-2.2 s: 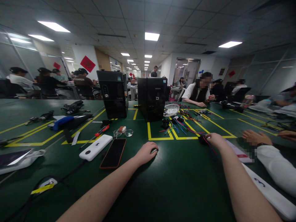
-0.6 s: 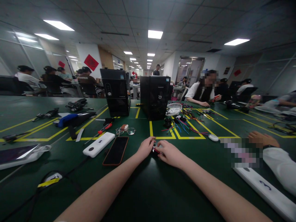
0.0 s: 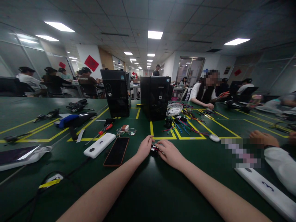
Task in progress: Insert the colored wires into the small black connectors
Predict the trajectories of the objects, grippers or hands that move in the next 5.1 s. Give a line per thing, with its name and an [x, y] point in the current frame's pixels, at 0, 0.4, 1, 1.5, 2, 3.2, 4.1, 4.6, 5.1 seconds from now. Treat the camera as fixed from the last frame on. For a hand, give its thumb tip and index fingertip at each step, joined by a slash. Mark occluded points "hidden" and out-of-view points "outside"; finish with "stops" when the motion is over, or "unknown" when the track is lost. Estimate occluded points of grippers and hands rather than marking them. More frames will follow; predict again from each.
bunch of colored wires with black ends: [156, 150] [157, 151] [163, 147] [163, 148] [164, 147] [164, 151] [164, 153] [164, 154] [163, 157]
left hand: [151, 139]/[154, 137] [153, 141]/[156, 139] [160, 150]/[158, 139] [160, 152]/[160, 145] [159, 150]/[159, 144] [162, 153]/[162, 145] [158, 148]/[158, 142] [158, 148]/[158, 142] [156, 147]/[156, 140]
right hand: [160, 152]/[154, 147] [161, 150]/[157, 149] [164, 146]/[161, 146] [161, 149]/[159, 148] [163, 144]/[161, 144] [164, 146]/[162, 146] [166, 145]/[164, 143] [168, 139]/[166, 139] [165, 157]/[161, 154]

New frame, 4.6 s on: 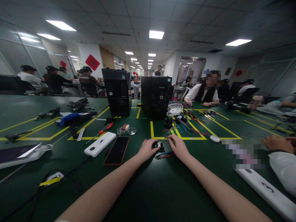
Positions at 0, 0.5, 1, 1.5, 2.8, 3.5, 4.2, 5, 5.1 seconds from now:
bunch of colored wires with black ends: [165, 154] [163, 157] [162, 158] [162, 154] [206, 140] [206, 139] [205, 139] stops
small black connector: [155, 145] [154, 143] [154, 144] [154, 144] [158, 149] stops
left hand: [159, 148]/[159, 141] [156, 147]/[157, 140] [157, 147]/[157, 140] [157, 147]/[158, 140] [161, 152]/[164, 144] [161, 152]/[164, 148] stops
right hand: [169, 139]/[167, 139] [165, 157]/[161, 153] [169, 159]/[163, 156] [168, 152]/[166, 152] [202, 143]/[209, 143] [209, 137]/[208, 136] [207, 137]/[204, 134] [207, 138]/[204, 139] [206, 138]/[203, 139]

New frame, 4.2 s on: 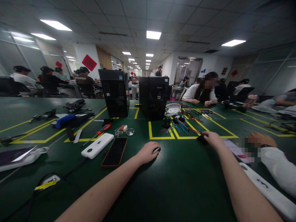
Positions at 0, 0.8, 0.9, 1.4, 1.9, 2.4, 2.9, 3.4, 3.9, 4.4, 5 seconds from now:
right hand: [204, 136]/[201, 133] [204, 137]/[201, 138] [203, 137]/[201, 137] [209, 135]/[208, 136] [209, 134]/[209, 137] [208, 136]/[207, 136] [209, 138]/[207, 136] [208, 136]/[206, 138] [208, 135]/[205, 134] [206, 137]/[203, 137] [206, 137]/[202, 135]

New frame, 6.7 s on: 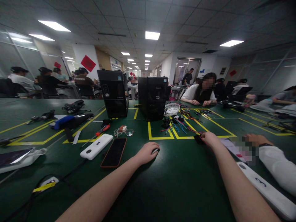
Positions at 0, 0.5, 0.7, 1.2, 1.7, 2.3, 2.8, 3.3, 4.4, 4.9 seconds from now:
bunch of colored wires with black ends: [199, 138] [187, 139] [161, 145] [155, 150] [156, 149] [156, 150] [156, 150] [155, 152] [156, 149] [159, 147]
small black connector: [155, 150] [155, 150] [153, 144] [150, 142] [150, 143] [149, 143] [149, 143] hidden [151, 145] [154, 147]
left hand: [158, 152]/[161, 150] [158, 151]/[161, 148] [155, 144]/[157, 141] [151, 140]/[154, 139] [151, 141]/[154, 141] [151, 141]/[153, 140] [150, 141]/[153, 140] [150, 141]/[153, 140] [152, 140]/[155, 142] [158, 150]/[158, 141]
right hand: [202, 138]/[201, 141] [190, 139]/[188, 141] [164, 147]/[162, 143] [159, 151]/[153, 145] [158, 152]/[154, 148] [158, 152]/[153, 147] [157, 152]/[152, 147] [157, 153]/[151, 145] [159, 149]/[155, 147] [159, 146]/[157, 146]

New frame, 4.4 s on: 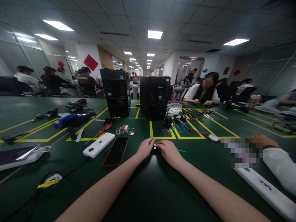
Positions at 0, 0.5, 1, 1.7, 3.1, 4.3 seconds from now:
bunch of colored wires with black ends: [158, 149] [161, 147] [161, 148] [163, 148] [164, 151] [162, 157]
left hand: [154, 140]/[156, 141] [160, 150]/[160, 141] [160, 151]/[161, 145] [160, 151]/[160, 144] [159, 150]/[159, 143] [161, 154]/[161, 146]
right hand: [161, 149]/[157, 147] [161, 146]/[159, 146] [160, 148]/[158, 148] [163, 144]/[159, 144] [167, 141]/[164, 142] [163, 146]/[162, 147]

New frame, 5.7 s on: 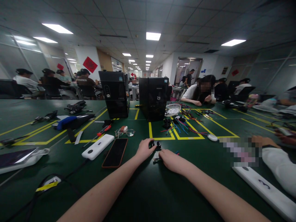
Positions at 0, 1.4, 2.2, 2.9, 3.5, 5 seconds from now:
bunch of colored wires with black ends: [158, 160] [199, 139] stops
small black connector: [151, 144] [155, 148] stops
left hand: [155, 146]/[154, 140] [158, 150]/[160, 142] [158, 150]/[161, 145] [159, 150]/[161, 147] stops
right hand: [165, 159]/[160, 159] [199, 137]/[203, 137] [201, 134]/[201, 134] [200, 136]/[200, 135] [201, 135]/[200, 135] [200, 139]/[196, 138]

